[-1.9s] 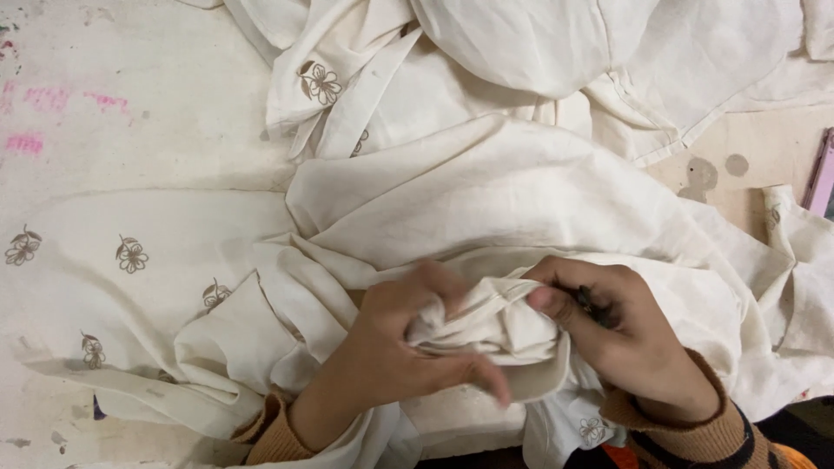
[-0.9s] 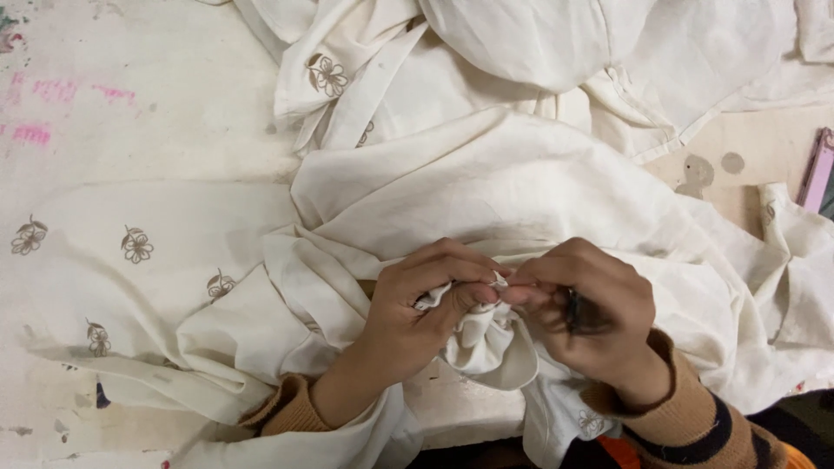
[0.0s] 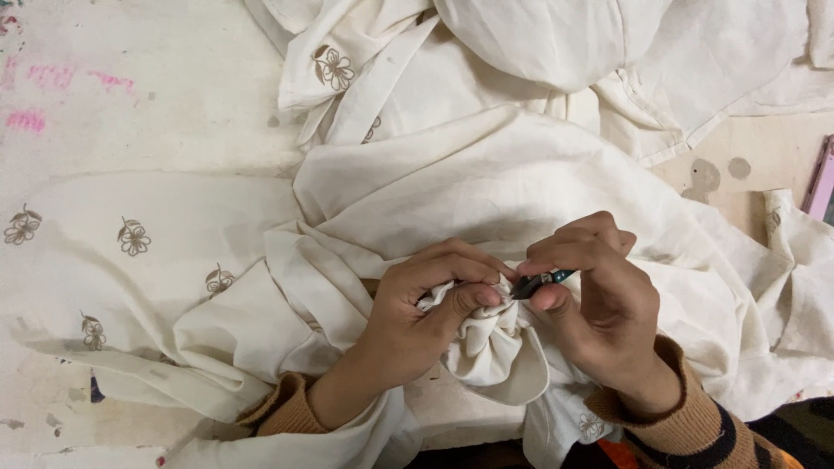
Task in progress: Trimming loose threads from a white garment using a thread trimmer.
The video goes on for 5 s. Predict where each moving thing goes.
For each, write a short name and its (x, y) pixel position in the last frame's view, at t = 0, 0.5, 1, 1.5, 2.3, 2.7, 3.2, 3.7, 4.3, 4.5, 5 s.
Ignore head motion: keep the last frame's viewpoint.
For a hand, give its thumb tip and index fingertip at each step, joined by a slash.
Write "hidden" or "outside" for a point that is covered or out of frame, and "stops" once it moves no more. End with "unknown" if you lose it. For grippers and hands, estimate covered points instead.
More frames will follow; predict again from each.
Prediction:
white embroidered shirt: (469, 251) (468, 251) (472, 250) (473, 245) (473, 247) (469, 244) (474, 248) (470, 247) (468, 247) (465, 246) (524, 268)
teal-handled thread trimmer: (550, 278) (552, 275) (570, 265) (559, 276) (603, 297) (598, 299) (574, 261) (536, 275) (572, 271) (582, 277) (565, 325)
left hand: (499, 288)/(507, 292) (498, 285)/(504, 286) (501, 296)/(501, 290) (512, 302)/(505, 281) (513, 297)/(513, 283) (496, 297)/(497, 285) (494, 291)/(458, 270) (494, 288)/(451, 269) (491, 290)/(445, 274) (493, 286)/(447, 275) (458, 281)/(425, 280)
right hand: (536, 297)/(526, 269) (533, 298)/(530, 260) (550, 282)/(551, 246) (529, 290)/(532, 266) (528, 288)/(550, 278) (520, 287)/(515, 279) (561, 280)/(554, 233) (540, 266)/(527, 271) (543, 276)/(545, 257) (547, 269)/(545, 257) (561, 374)/(513, 357)

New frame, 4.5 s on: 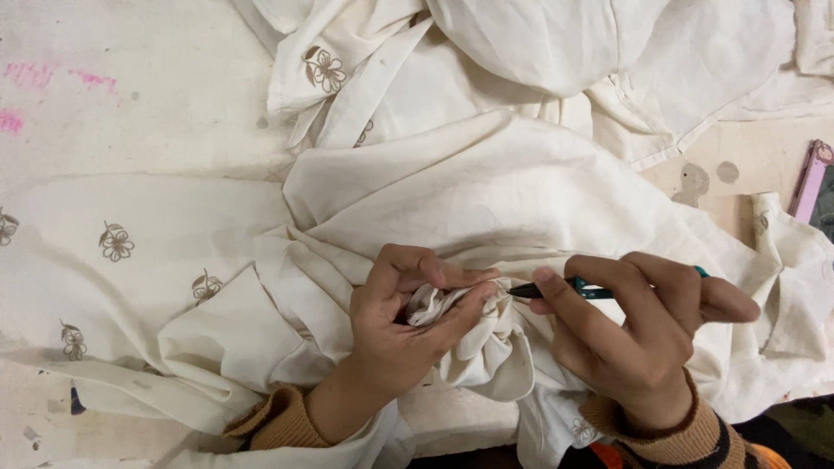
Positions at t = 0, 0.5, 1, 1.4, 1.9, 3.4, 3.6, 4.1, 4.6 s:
white embroidered shirt: (463, 255) (522, 277) (630, 286) (522, 268) (498, 259) (496, 263) (484, 264) (514, 337) (536, 395)
teal-handled thread trimmer: (580, 288) (564, 337) (672, 357) (634, 357) (659, 271) (611, 394) (574, 385) outside outside
left hand: (490, 297)/(444, 286) (454, 290)/(421, 289) (522, 287)/(554, 279) (503, 301)/(506, 301) (482, 293)/(476, 320) (435, 234)/(422, 221) (432, 232)/(420, 231) (453, 382)/(487, 354) outside
right hand: (545, 279)/(543, 267) (561, 389)/(511, 369) (602, 310)/(621, 298) (554, 317)/(581, 293) (612, 283)/(649, 217) (562, 336)/(551, 345) (500, 373)/(543, 345) (541, 422)/(511, 384) outside

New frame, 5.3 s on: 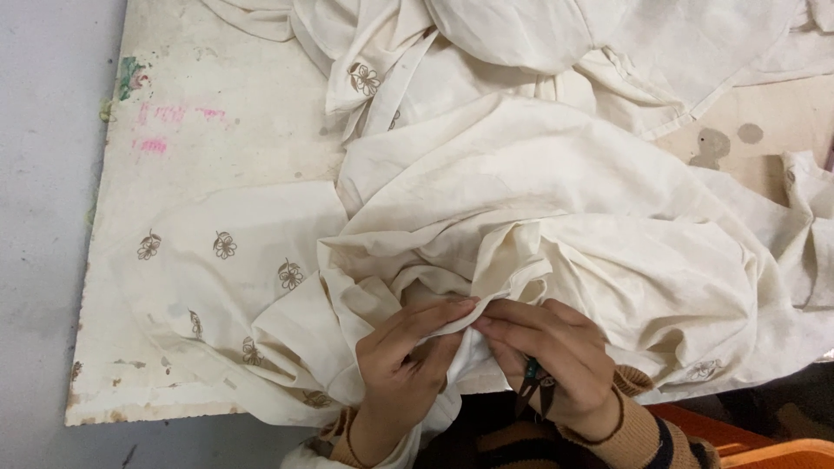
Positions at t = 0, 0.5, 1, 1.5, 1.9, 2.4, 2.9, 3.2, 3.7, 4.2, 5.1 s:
white embroidered shirt: (482, 241) (479, 243) (482, 246) (489, 244) (500, 228) (489, 230) (490, 244) (489, 230) (500, 230) (504, 230) (498, 226)
teal-handled thread trimmer: (537, 379) (527, 306) (584, 232) (513, 280) (582, 155) (546, 178) (385, 309) (563, 142) (536, 136) (607, 128) (567, 177)
left hand: (463, 320)/(467, 308) (465, 272)/(470, 261) (454, 237)/(452, 206) (420, 302)/(487, 209) (469, 165)/(450, 132) (460, 197)/(420, 152) (529, 153)/(570, 111) (431, 105)/(433, 63) (480, 162)/(464, 128) (459, 147)/(436, 126) (454, 167)/(476, 167)
right hand: (484, 331)/(487, 324) (477, 272)/(487, 263) (549, 189)/(549, 184) (483, 278)/(501, 250) (532, 121)/(531, 108) (502, 167)/(505, 134) (418, 310)/(346, 284) (517, 146)/(509, 115) (466, 155)/(475, 101) (545, 114)/(537, 108) (549, 168)/(519, 160)

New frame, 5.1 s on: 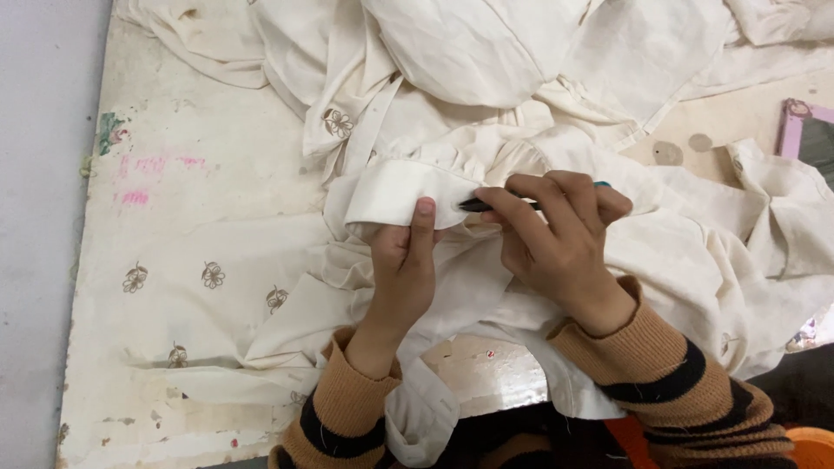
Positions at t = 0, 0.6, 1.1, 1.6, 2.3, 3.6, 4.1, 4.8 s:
teal-handled thread trimmer: (528, 203) (504, 193) (530, 206) (521, 207) (599, 136) (577, 214) (546, 287) (538, 277)
left hand: (425, 201)/(447, 197) (425, 183)/(442, 199) (447, 206)/(448, 227) (467, 204)/(455, 233) (416, 190)/(412, 243) (442, 291)/(447, 185) (408, 186)/(414, 200) (457, 196)/(450, 192)
right hand: (511, 196)/(483, 190) (464, 202)/(471, 174) (474, 189)/(479, 195) (476, 202)/(471, 205) (581, 157)/(591, 95) (500, 205)/(514, 201) (498, 294)/(479, 284) (467, 267)/(460, 256)

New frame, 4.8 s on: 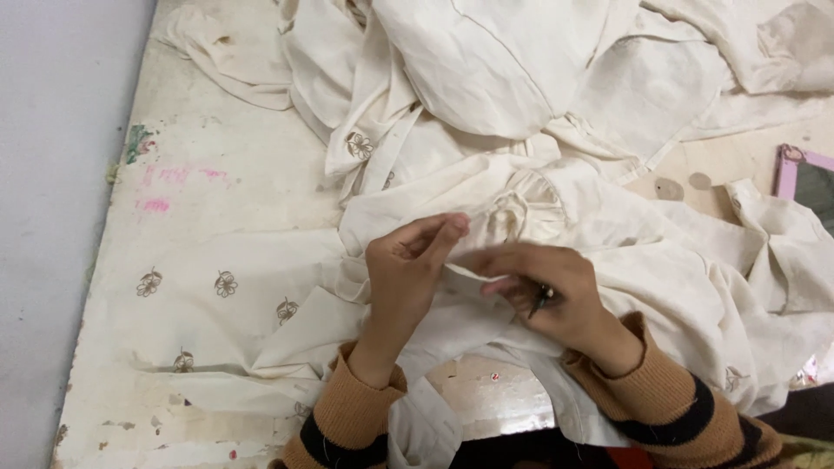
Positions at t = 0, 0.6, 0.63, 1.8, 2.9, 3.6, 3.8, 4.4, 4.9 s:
white embroidered shirt: (480, 267) (484, 264) (483, 264) (485, 263) (485, 267) (498, 263) (499, 263) (493, 256) (498, 256)
teal-handled thread trimmer: (542, 297) (512, 303) (514, 297) (538, 243) (548, 246) (576, 263) (582, 260) (553, 236) (535, 244)
left hand: (469, 218)/(462, 215) (466, 221)/(447, 209) (468, 224)/(448, 212) (481, 245)/(417, 198) (479, 236)/(471, 235) (509, 262)/(499, 241) (505, 248)/(506, 247) (498, 240)/(508, 234) (507, 248)/(518, 242)
right hand: (476, 285)/(470, 274) (466, 310)/(447, 303) (474, 300)/(454, 287) (468, 237)/(475, 230) (514, 225)/(511, 227) (513, 250)/(514, 244) (532, 234)/(526, 234) (533, 243)/(539, 218) (523, 243)/(528, 233)

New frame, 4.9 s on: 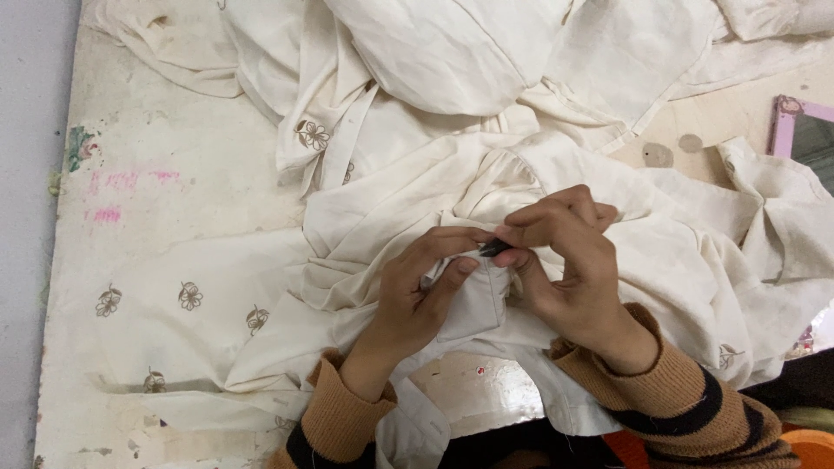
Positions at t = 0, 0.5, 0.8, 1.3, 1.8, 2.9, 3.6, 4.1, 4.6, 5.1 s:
teal-handled thread trimmer: (506, 245) (545, 237) (558, 226) (549, 242) (567, 259) (517, 243) (610, 249) (552, 237) (547, 237) (558, 238)
left hand: (471, 255)/(485, 246) (461, 271)/(468, 264) (480, 330)/(485, 277) (464, 253)/(470, 243) (446, 243)/(442, 228) (491, 266)/(482, 235) (488, 264)/(477, 225) (473, 247)/(465, 220) (475, 247)/(467, 222) (482, 256)/(471, 225)
right hand: (492, 244)/(497, 233) (502, 270)/(467, 204) (487, 241)/(485, 217) (487, 239)/(482, 196) (493, 239)/(491, 240) (523, 238)/(510, 236) (563, 230)/(563, 244) (501, 229)/(499, 235) (504, 231)/(500, 236) (508, 234)/(513, 253)

